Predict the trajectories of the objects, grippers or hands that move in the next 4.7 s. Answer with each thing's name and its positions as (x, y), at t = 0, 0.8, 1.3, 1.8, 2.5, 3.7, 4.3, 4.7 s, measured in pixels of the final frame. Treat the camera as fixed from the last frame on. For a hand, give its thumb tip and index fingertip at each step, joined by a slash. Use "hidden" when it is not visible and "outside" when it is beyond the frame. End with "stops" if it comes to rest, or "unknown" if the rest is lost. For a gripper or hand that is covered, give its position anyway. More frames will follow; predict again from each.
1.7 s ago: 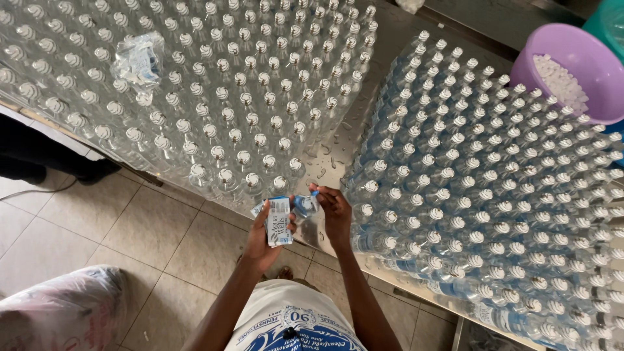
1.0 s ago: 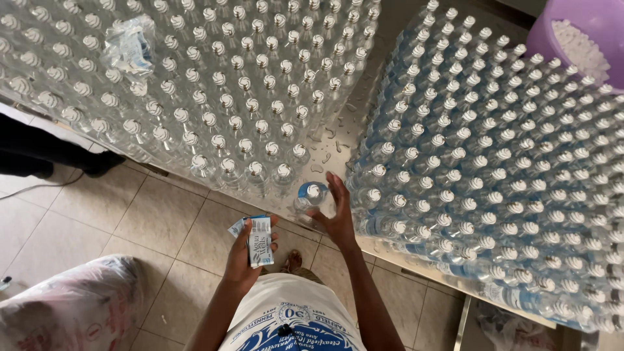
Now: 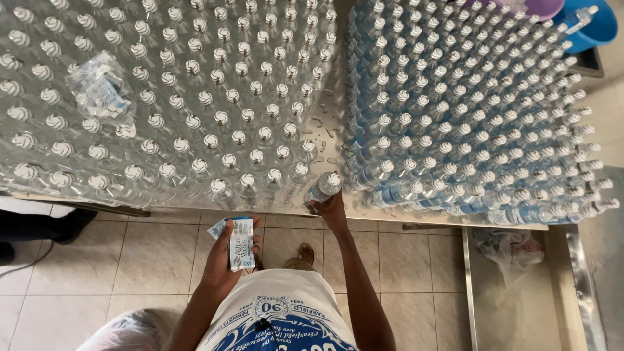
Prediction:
stack of blue and white labels: (240, 243) (234, 243) (247, 243) (265, 245) (288, 239) (295, 215) (297, 213) (290, 215)
clear water bottle with white cap: (323, 189) (382, 195) stops
clear water bottle with white cap: (294, 180) (294, 180) (298, 182) (335, 184) stops
blue and white label sleeve: (320, 192) (376, 197) stops
blue and white label sleeve: hidden hidden hidden hidden (301, 233) (350, 173) (343, 181) (336, 179)
left hand: (231, 224)/(252, 218) (228, 223)/(254, 224) (242, 222)/(264, 224) (267, 225)/(291, 229) (293, 219)/(315, 224) (290, 198)/(304, 196) (294, 196)/(308, 197) (287, 197)/(306, 201)
right hand: (310, 202)/(335, 173) (365, 197)/(402, 195) (288, 192)/(313, 170) (315, 195)/(356, 185) (309, 224)/(315, 212) (357, 165)/(359, 159) (356, 173)/(358, 165) (351, 189)/(356, 178)

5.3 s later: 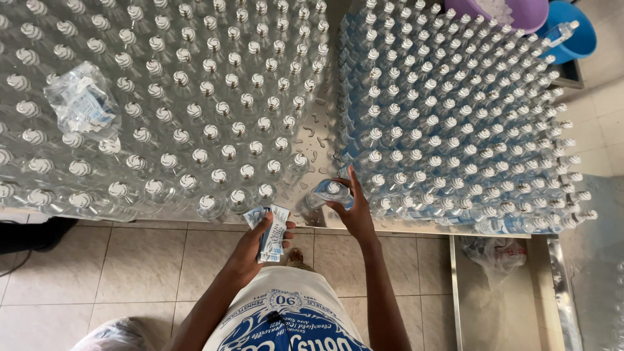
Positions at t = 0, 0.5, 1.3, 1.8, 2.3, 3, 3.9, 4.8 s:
stack of blue and white labels: (271, 233) (272, 236) (283, 235) (278, 237) (261, 240) (242, 241) (250, 231) (260, 213)
clear water bottle with white cap: (322, 195) (323, 196) (324, 194) (322, 195) (320, 195) (324, 194) (330, 121) (335, 10)
blue and white label sleeve: (331, 191) (331, 193) (329, 191) (325, 192) (318, 197) (319, 196) (327, 130) (330, 20)
left hand: (269, 215)/(288, 218) (270, 217)/(289, 222) (279, 218)/(297, 217) (274, 220)/(293, 219) (257, 222)/(277, 221) (240, 223)/(261, 222) (246, 209)/(270, 214) unknown
right hand: (326, 200)/(353, 166) (327, 203)/(341, 169) (326, 200)/(332, 175) (318, 205)/(332, 180) (312, 210)/(325, 191) (317, 210)/(327, 190) (336, 124)/(334, 103) (340, 6)/outside

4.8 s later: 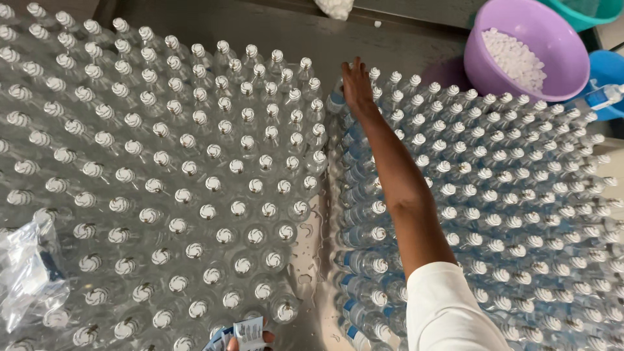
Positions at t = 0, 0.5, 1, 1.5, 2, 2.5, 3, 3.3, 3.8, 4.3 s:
stack of blue and white labels: outside (252, 343) outside outside outside outside outside outside outside outside
clear water bottle with white cap: (316, 166) (321, 162) (334, 212) (310, 308) (311, 317) stops
blue and white label sleeve: hidden hidden hidden hidden outside outside outside (318, 304) (320, 293) (316, 296)
right hand: (346, 87)/(345, 67) (325, 146)/(329, 144) (334, 211)/(337, 199) (311, 343)/(312, 320) outside outside outside (328, 304)/(333, 285) (331, 292)/(336, 277) (321, 319)/(334, 295)

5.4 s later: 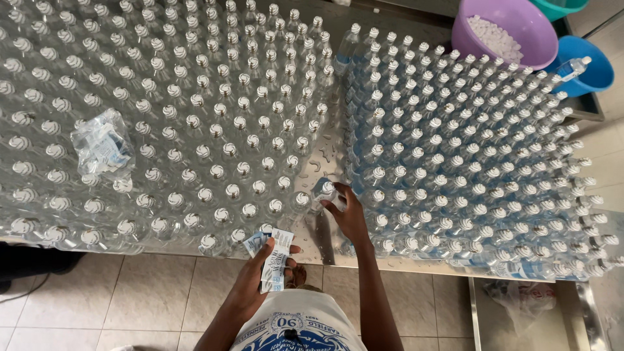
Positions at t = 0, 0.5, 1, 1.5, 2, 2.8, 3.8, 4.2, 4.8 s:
stack of blue and white labels: (275, 259) (271, 258) (264, 262) (259, 265) (261, 265) (258, 271) (263, 260) (269, 251) (273, 252)
clear water bottle with white cap: (322, 196) (322, 196) (322, 196) (322, 196) (319, 195) (322, 194) (341, 119) (347, 71) (348, 64)
blue and white label sleeve: (324, 189) (324, 194) (321, 197) (321, 197) (318, 198) (320, 197) (338, 128) (344, 77) (343, 77)
left hand: (271, 241)/(290, 240) (266, 241)/(284, 238) (260, 245)/(278, 241) (256, 247)/(275, 242) (257, 247)/(276, 244) (255, 251)/(275, 250) (257, 237)/(283, 245) (257, 240)/(289, 247) (264, 234)/(293, 244)
right hand: (324, 201)/(334, 184) (316, 206)/(341, 184) (311, 209)/(330, 187) (309, 211)/(331, 187) (307, 211)/(322, 191) (308, 210)/(335, 183) (346, 120)/(344, 101) (351, 68)/(352, 49) (325, 82)/(326, 72)

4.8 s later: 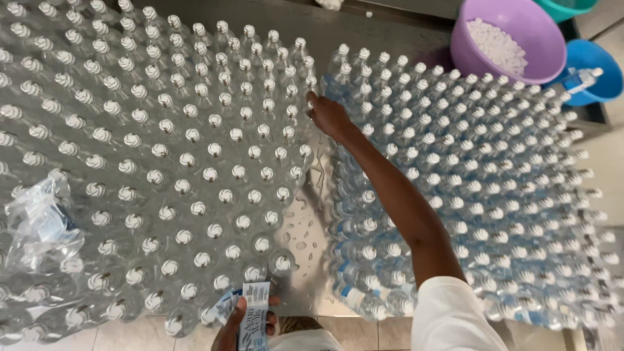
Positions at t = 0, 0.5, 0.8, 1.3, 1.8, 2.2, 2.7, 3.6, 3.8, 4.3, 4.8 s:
stack of blue and white labels: (253, 314) outside outside outside outside (264, 343) (263, 345) outside outside outside outside
clear water bottle with white cap: (309, 119) (326, 203) (314, 262) (310, 278) (310, 278) (310, 278) (311, 278) (308, 268) (308, 267) (308, 268) (301, 288)
blue and white label sleeve: hidden hidden hidden outside outside (316, 284) (312, 283) (305, 273) (304, 273) (303, 273) (300, 285)
left hand: (242, 296)/(276, 301) (231, 336)/(261, 336) outside outside (265, 335)/(285, 334) (262, 326)/(286, 320) (260, 328)/(280, 316) (236, 341)/(264, 340) (228, 346)/(252, 336) outside/(240, 339) outside/(234, 345)
right hand: (309, 112)/(309, 101) (326, 204)/(332, 179) (314, 267)/(321, 252) outside (313, 335)/(306, 325) (328, 261)/(323, 252) (328, 280)/(330, 262) (298, 277)/(312, 257) (299, 276)/(311, 259) (297, 276)/(310, 256) (298, 279)/(328, 252)

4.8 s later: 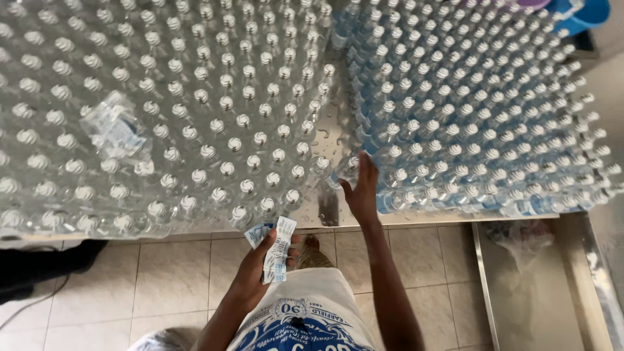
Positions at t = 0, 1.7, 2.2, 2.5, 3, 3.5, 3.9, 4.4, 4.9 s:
stack of blue and white labels: (278, 250) hidden hidden hidden (283, 251) (303, 257) (322, 251) (319, 235) (316, 235)
clear water bottle with white cap: (346, 171) (336, 53) (339, 49) (341, 46) (347, 39) stops
clear water bottle with white cap: hidden (315, 36) (315, 36) (322, 49) (346, 152) (347, 184) stops
blue and white label sleeve: (342, 174) hidden hidden hidden hidden (347, 53) stops
blue and white label sleeve: hidden hidden hidden hidden hidden hidden (332, 240) (359, 210) (354, 180)
right hand: (337, 178)/(361, 152) (345, 35)/(332, 26) (330, 17)/(332, 8) (320, 32)/(322, 15) (352, 142)/(357, 134) (339, 205)/(335, 192) (342, 225)/(343, 210) (371, 199)/(362, 186) (357, 170)/(354, 158)

